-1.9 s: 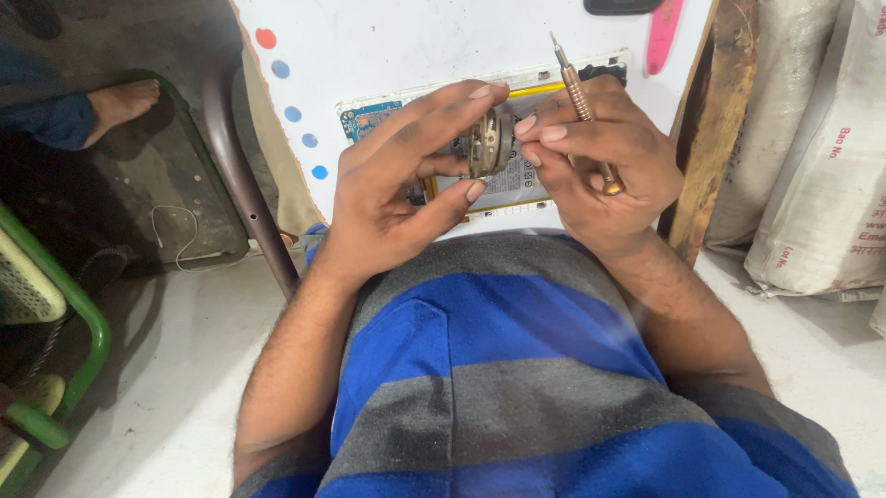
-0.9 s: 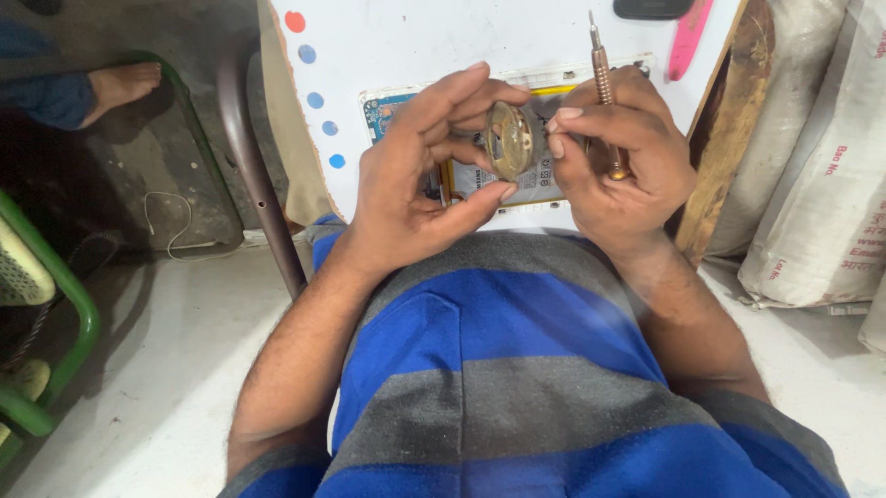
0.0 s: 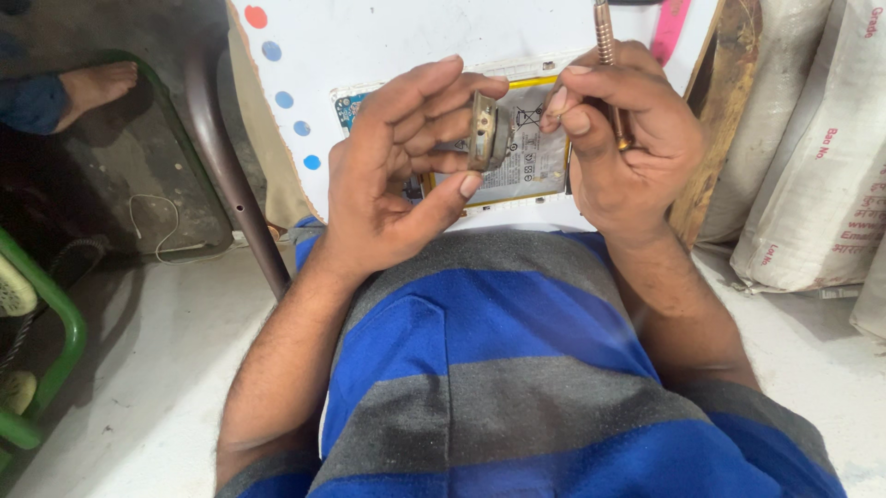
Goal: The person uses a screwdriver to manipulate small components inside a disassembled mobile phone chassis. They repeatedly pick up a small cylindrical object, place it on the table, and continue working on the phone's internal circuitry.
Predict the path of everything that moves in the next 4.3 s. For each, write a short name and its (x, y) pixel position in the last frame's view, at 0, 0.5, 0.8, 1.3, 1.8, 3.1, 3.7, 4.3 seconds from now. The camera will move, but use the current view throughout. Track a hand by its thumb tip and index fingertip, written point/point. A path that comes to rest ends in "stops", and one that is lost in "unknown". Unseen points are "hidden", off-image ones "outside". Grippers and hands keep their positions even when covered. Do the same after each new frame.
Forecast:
copper precision screwdriver: (608, 58) (581, 72) (579, 74) (576, 87) (579, 85) (584, 116) (561, 123) (553, 107)
round metal speaker magnet: (487, 133) (455, 122) (456, 123) (472, 136) (486, 144) (490, 149) (492, 155) (495, 157)
left hand: (472, 170)/(439, 64) (423, 152)/(431, 58) (418, 151)/(436, 64) (449, 163)/(454, 90) (469, 173)/(472, 102) (471, 174)/(468, 109) (480, 182)/(477, 115) (479, 186)/(477, 117)
right hand: (569, 120)/(575, 76) (534, 128)/(546, 92) (531, 132)/(545, 93) (527, 137)/(544, 106) (528, 133)/(541, 97) (516, 155)/(543, 145) (501, 151)/(522, 146) (512, 154)/(519, 126)

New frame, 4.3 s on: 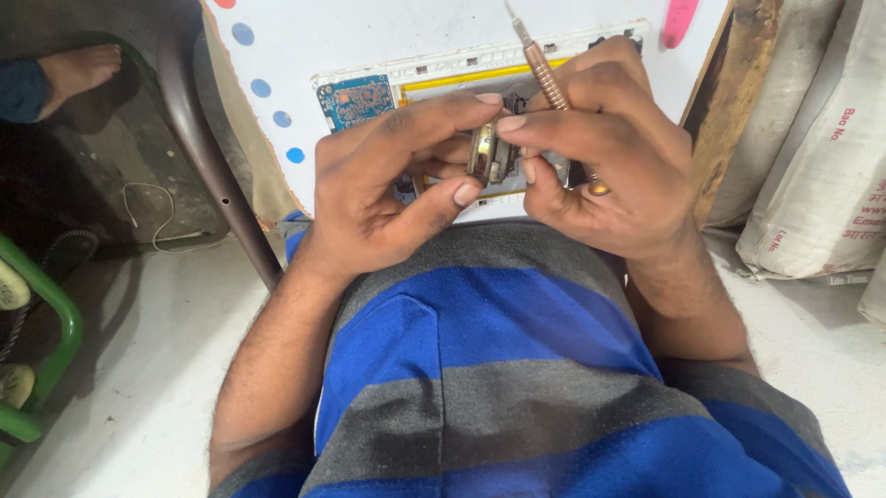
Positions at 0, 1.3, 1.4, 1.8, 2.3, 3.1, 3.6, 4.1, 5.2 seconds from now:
copper precision screwdriver: (554, 97) (625, 76) (628, 72) (630, 77) (645, 78) (625, 127) (616, 118) (638, 153) (685, 286)
round metal speaker magnet: (491, 152) outside outside outside outside stops
left hand: (476, 182)/(473, 108) (371, 35)/outside (360, 16)/outside outside (353, 24)/outside (554, 222)/(548, 193) (539, 222)/(554, 179) (520, 193)/(517, 175) (525, 264)/(537, 252)
right hand: (510, 148)/(517, 118) (569, 142)/(589, 94) (573, 139)/(590, 91) (578, 146)/(595, 100) (593, 148)/(612, 105) (566, 187)/(591, 144) (562, 181)/(578, 129) (611, 202)/(606, 143) (813, 295)/(647, 271)

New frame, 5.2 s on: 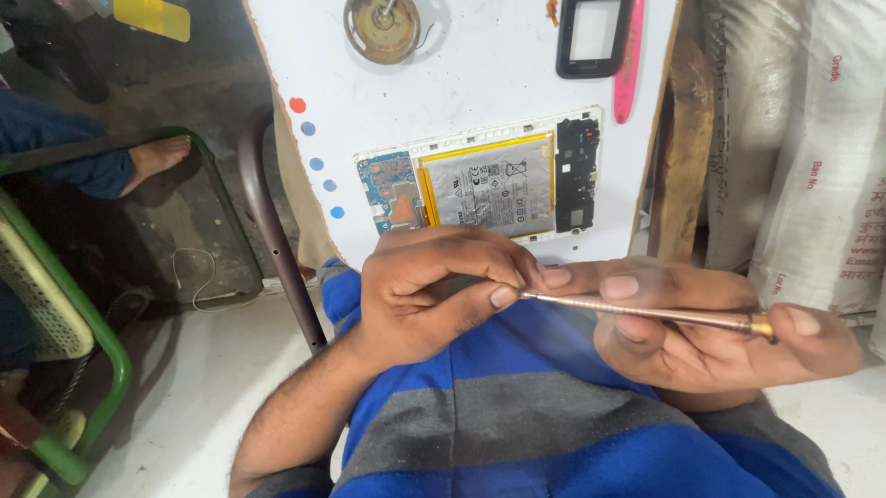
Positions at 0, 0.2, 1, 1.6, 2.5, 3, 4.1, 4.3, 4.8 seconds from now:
copper precision screwdriver: (648, 311) (651, 311) (633, 318) (659, 282) (697, 181) (723, 173) (657, 149) (649, 150) (641, 145)
left hand: (506, 287)/(515, 278) (510, 286)/(518, 280) (510, 284)/(517, 273) (530, 275)/(530, 261) (521, 194)/(519, 161) (508, 212)/(513, 187) (370, 168)/(346, 134) (366, 167)/(343, 136) (363, 163)/(349, 141)
right hand: (745, 312)/(619, 300) (719, 328)/(614, 291) (752, 338)/(595, 307) (627, 305)/(642, 259) (696, 188)/(779, 150) (721, 172)/(831, 157) (642, 157)/(735, 142) (639, 157)/(724, 147) (636, 152)/(713, 140)

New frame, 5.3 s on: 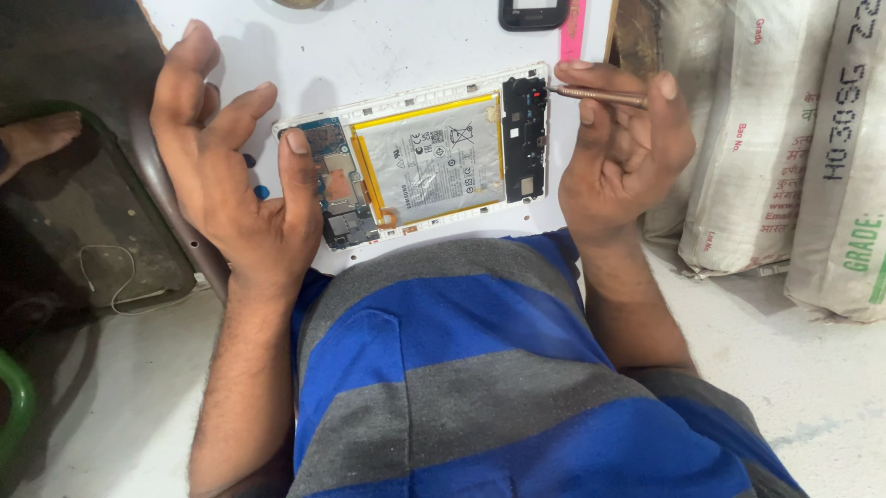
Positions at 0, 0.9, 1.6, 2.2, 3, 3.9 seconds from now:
copper precision screwdriver: (602, 95) (583, 110) (575, 98) (571, 97) stops
left hand: (290, 129)/(272, 98) (284, 131)/(262, 108) (279, 126)/(258, 111) (286, 131)/(275, 120) (284, 140)/(279, 130) (280, 130)/(276, 123)
right hand: (589, 105)/(664, 81) (557, 107)/(611, 84) (568, 102)/(590, 53) (538, 91)/(605, 72) (559, 102)/(614, 61) (549, 96)/(613, 80)

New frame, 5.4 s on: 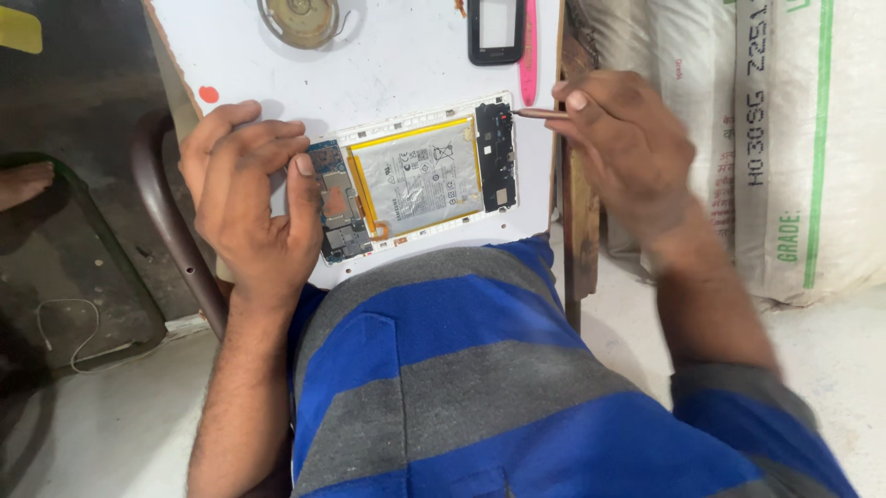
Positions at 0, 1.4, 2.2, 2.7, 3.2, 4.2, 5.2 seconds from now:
copper precision screwdriver: (550, 115) (543, 119) (539, 114) (525, 121) (524, 117) (661, 159) hidden
left hand: (301, 152)/(299, 154) (322, 163)/(313, 154) (324, 157)/(315, 151) (327, 162)/(316, 156) (321, 158)/(316, 158) (326, 145)/(320, 143) (183, 177)/(137, 150)
right hand: (539, 115)/(563, 88) (559, 140)/(599, 146) (544, 126)/(581, 140) (578, 119)/(554, 105) (561, 119)/(544, 108) (687, 162)/(675, 155) (608, 125)/(605, 120)

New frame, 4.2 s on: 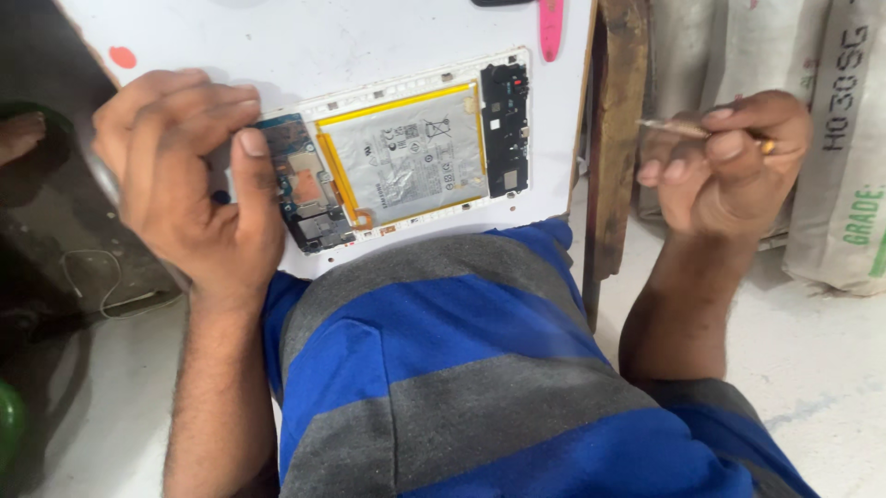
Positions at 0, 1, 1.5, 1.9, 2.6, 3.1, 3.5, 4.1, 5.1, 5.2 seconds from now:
copper precision screwdriver: (703, 134) hidden hidden hidden (541, 159) (543, 177) (571, 134) (699, 95) (693, 30) (689, 28)
left hand: (251, 126)/(251, 121) (124, 152)/(62, 122) (129, 156)/(60, 119) (138, 158)/(66, 120) (135, 170)/(62, 125) (140, 164)/(63, 120) (143, 163)/(64, 123) (144, 155)/(61, 119) (154, 170)/(67, 132) (154, 169)/(69, 134)
right hand: (738, 140)/(723, 129) (640, 84)/(636, 76) (642, 84)/(632, 74) (642, 79)/(641, 68) (491, 211)/(525, 188) (491, 213)/(517, 196) (508, 178)/(534, 154) (685, 137)/(666, 132) (738, 59)/(689, 20) (738, 55)/(688, 20)

